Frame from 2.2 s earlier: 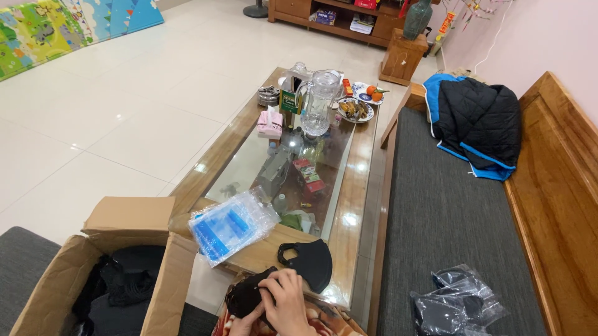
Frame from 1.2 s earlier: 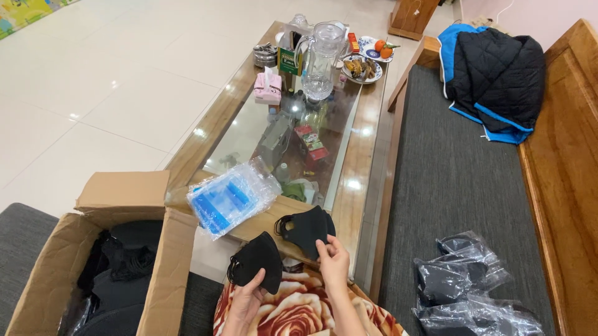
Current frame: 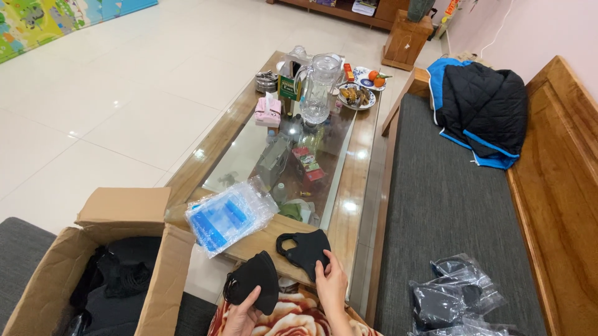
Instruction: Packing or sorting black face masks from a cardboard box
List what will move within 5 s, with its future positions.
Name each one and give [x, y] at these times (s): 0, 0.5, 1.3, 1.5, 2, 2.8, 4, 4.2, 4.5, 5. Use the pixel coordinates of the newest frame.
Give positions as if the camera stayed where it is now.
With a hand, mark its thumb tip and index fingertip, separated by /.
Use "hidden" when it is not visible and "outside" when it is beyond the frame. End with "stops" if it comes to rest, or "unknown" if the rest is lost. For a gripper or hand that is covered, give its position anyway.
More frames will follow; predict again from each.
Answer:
left hand: [260, 287]/[254, 275] [260, 286]/[255, 275] [263, 289]/[267, 283] [264, 288]/[267, 278] [263, 288]/[269, 283] [258, 287]/[245, 303] [259, 290]/[259, 288] [260, 290]/[258, 291] [259, 291]/[260, 282] [258, 290]/[258, 280]
right hand: [320, 262]/[323, 251] [320, 261]/[324, 250] [265, 277]/[267, 257] [266, 275]/[262, 259] [262, 287]/[262, 278] [315, 258]/[316, 255] [320, 258]/[324, 262] [320, 259]/[325, 261] [320, 260]/[325, 252] [292, 274]/[293, 264]

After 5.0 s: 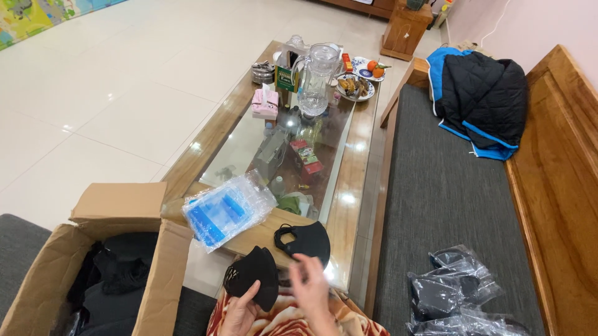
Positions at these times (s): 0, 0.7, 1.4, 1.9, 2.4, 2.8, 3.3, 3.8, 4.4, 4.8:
black face mask: hidden hidden [260, 269] [300, 239] [305, 243] [305, 243] [305, 244] stops
left hand: [257, 282]/[258, 272] [265, 288]/[259, 270] [261, 283]/[261, 291] [257, 284]/[255, 274] [258, 284]/[251, 294] [258, 283]/[257, 289] [259, 282]/[255, 289] [258, 282]/[258, 277] [262, 283]/[262, 272] [262, 284]/[257, 269]
right hand: [291, 266]/[292, 256] [263, 272]/[261, 256] [270, 281]/[270, 272] [316, 249]/[317, 246] [321, 252]/[325, 243] [320, 253]/[324, 242] [320, 253]/[324, 241] [321, 253]/[326, 241] [263, 274]/[266, 252] [266, 267]/[263, 263]

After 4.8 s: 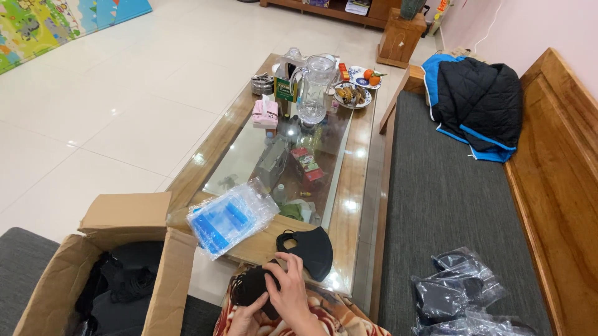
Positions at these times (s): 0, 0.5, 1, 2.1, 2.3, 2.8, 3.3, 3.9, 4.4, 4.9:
black face mask: hidden hidden [262, 275] [308, 250] stops
left hand: [265, 291]/[260, 277] [265, 291]/[262, 277] [263, 289]/[265, 291] [260, 292]/[262, 287] [260, 291]/[263, 285] [260, 289]/[261, 280] [260, 289]/[262, 276] [266, 293]/[265, 280] [261, 289]/[266, 280] [261, 293]/[255, 275]
right hand: [268, 273]/[265, 269] [266, 279]/[265, 269] [271, 287]/[272, 280] [321, 259]/[328, 251] [320, 259]/[329, 248] [320, 258]/[324, 250] [299, 268]/[299, 259] [271, 278]/[269, 262] [265, 292]/[266, 285] [280, 280]/[277, 271]

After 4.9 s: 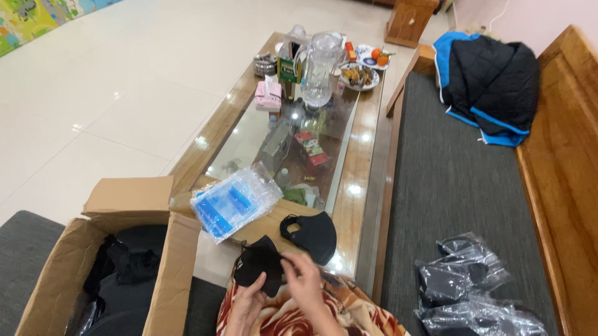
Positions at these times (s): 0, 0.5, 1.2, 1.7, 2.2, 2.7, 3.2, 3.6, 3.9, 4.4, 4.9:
black face mask: [265, 260] [311, 233] [311, 234] [311, 234] [313, 235] [313, 235] [313, 235] [313, 235] [313, 235] hidden hidden
black face mask: hidden hidden hidden hidden hidden hidden hidden hidden [261, 261] [310, 231] [310, 233]
left hand: [265, 275]/[259, 258] [260, 275]/[254, 260] [261, 274]/[256, 259] [260, 273]/[255, 257] [264, 274]/[260, 258] [266, 274]/[262, 259] [269, 274]/[265, 262] [261, 271]/[259, 257] [261, 273]/[260, 259] [259, 273]/[251, 257] [263, 272]/[261, 274]
right hand: [283, 262]/[280, 254] [324, 242]/[328, 237] [322, 244]/[325, 234] [324, 242]/[326, 233] [269, 263]/[273, 240] [267, 258]/[267, 238] [269, 261]/[270, 258] [267, 275]/[268, 267] [280, 263]/[276, 258] [323, 241]/[330, 235] [323, 244]/[333, 229]

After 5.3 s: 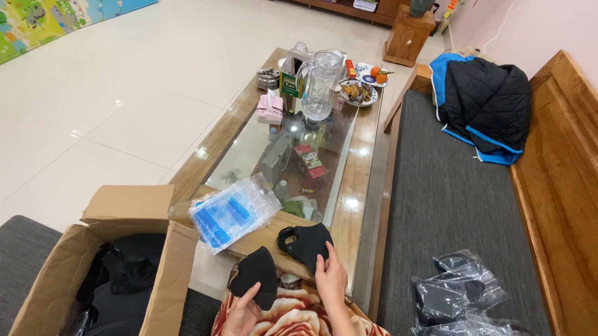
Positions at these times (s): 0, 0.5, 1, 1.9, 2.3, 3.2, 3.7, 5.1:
black face mask: hidden hidden hidden hidden hidden [298, 241] [311, 246] [313, 247]
right hand: [320, 256]/[327, 242] [320, 255]/[326, 242] [305, 259]/[308, 243] [267, 270]/[268, 266] [266, 276]/[268, 267] [311, 254]/[314, 251] [325, 256]/[332, 246] [291, 268]/[289, 258]

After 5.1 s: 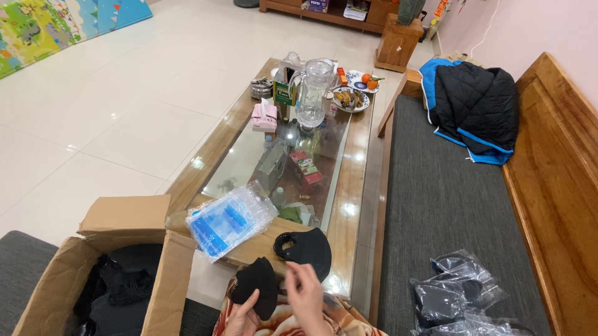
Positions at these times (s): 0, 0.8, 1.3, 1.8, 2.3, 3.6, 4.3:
black face mask: hidden hidden hidden [259, 276] [303, 247] [304, 249] [310, 248]
left hand: [257, 290]/[253, 274] [266, 297]/[265, 282] [258, 290]/[259, 280] [260, 293]/[260, 279] [253, 292]/[249, 277] [259, 290]/[258, 279] [260, 288]/[256, 277]
right hand: [287, 273]/[285, 263] [264, 280]/[261, 271] [263, 292]/[261, 284] [272, 285]/[273, 283] [313, 257]/[314, 260] [293, 269]/[294, 247] [286, 266]/[289, 243]

